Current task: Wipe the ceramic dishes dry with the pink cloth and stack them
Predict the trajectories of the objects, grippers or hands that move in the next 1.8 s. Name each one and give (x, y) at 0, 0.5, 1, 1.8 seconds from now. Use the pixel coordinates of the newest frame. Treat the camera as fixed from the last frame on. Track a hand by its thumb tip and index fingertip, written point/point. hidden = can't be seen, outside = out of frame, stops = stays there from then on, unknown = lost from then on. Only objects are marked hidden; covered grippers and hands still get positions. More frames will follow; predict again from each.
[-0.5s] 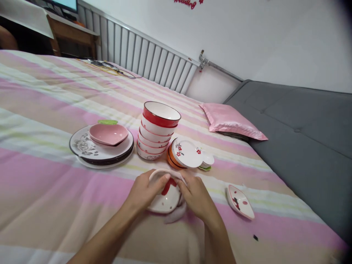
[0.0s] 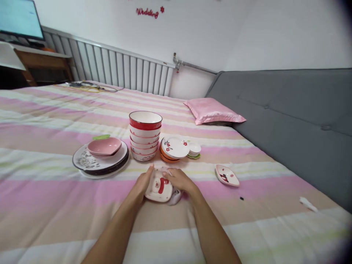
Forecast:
white square dish with red-scarf bear: (159, 187) (161, 194) (169, 218) (170, 216)
right hand: (164, 173)/(167, 181) (172, 185)/(171, 187) (183, 216)/(185, 210) (182, 216)/(185, 210)

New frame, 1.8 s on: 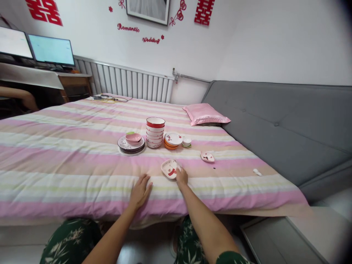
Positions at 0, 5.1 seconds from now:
white square dish with red-scarf bear: (170, 169) (166, 158)
left hand: (150, 183)/(150, 178) (160, 153)/(161, 152)
right hand: (176, 168)/(178, 168) (174, 154)/(171, 157)

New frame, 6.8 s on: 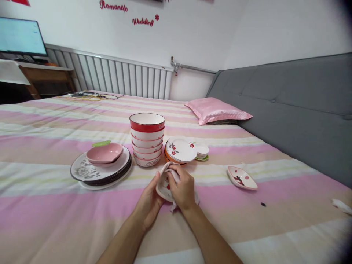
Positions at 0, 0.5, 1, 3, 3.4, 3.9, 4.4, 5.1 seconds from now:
white square dish with red-scarf bear: (166, 183) (169, 179) (163, 176) (156, 172) (148, 171) (151, 173) (167, 187) (168, 179)
pink cloth: (174, 192) (170, 196) (175, 201) (169, 195) (166, 200) (176, 183) (172, 197) (175, 198)
left hand: (161, 173)/(169, 170) (160, 173)/(169, 173) (154, 170)/(162, 168) (147, 170)/(153, 167) (134, 166)/(143, 162) (137, 167)/(146, 162) (160, 171)/(170, 172) (154, 172)/(166, 175)
right hand: (171, 172)/(168, 167) (162, 189)/(157, 188) (171, 181)/(163, 180) (155, 190)/(151, 184) (152, 203)/(146, 199) (178, 165)/(181, 164) (172, 170)/(172, 168) (159, 187)/(156, 179)

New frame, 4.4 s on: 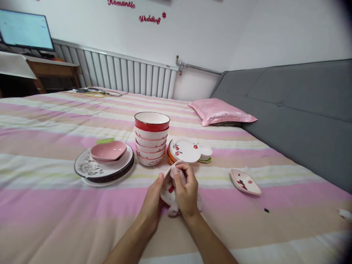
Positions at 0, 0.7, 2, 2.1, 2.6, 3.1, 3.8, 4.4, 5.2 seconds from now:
white square dish with red-scarf bear: (171, 187) (171, 179) (154, 170) (154, 171) (129, 160) (97, 144) (104, 148) (104, 145) (104, 145)
pink cloth: (176, 198) (179, 199) (173, 207) (173, 207) (172, 203) (172, 203) (173, 202) (173, 202) (209, 193)
pink square cat dish: (245, 183) (245, 183) (245, 183) (245, 183) (245, 183) (245, 183) (245, 183) (245, 183) (253, 181)
left hand: (164, 171)/(174, 172) (158, 171)/(170, 175) (153, 175)/(148, 165) (149, 173)/(145, 162) (122, 168)/(125, 168) (95, 150)/(92, 148) (98, 148)/(90, 148) unknown
right hand: (176, 171)/(176, 168) (163, 187)/(160, 178) (167, 176)/(165, 185) (166, 177)/(165, 185) (170, 175)/(166, 189) (168, 176)/(166, 189) (167, 176)/(165, 189) (168, 175)/(167, 187) (239, 188)/(244, 183)

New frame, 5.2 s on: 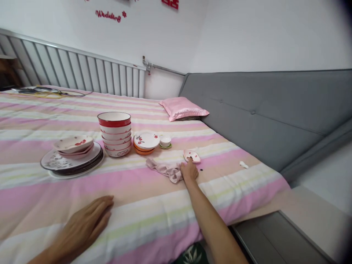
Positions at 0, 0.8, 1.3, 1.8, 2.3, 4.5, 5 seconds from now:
pink cloth: (165, 170) (165, 170) (153, 172) (165, 173) (163, 173) (162, 177) (165, 176)
pink square cat dish: (192, 156) (143, 169) (129, 183) stops
left hand: (108, 212)/(115, 200) (106, 224)/(111, 206) (102, 226)/(107, 211) (104, 223)/(107, 209) (104, 221)/(106, 206) unknown
right hand: (183, 162)/(187, 159) (146, 187)/(144, 184) (158, 197)/(162, 179) (179, 190)/(179, 184) (181, 189)/(180, 183) (178, 184)/(179, 175) (178, 184)/(179, 179)

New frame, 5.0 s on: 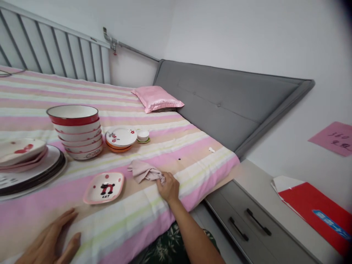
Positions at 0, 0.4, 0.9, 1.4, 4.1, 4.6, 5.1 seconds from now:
pink cloth: (145, 172) (145, 173) (149, 171) (152, 172) (157, 156) (148, 162) (164, 147)
pink square cat dish: (105, 188) (105, 188) (118, 179) (143, 156) (142, 158) (141, 151) (141, 154)

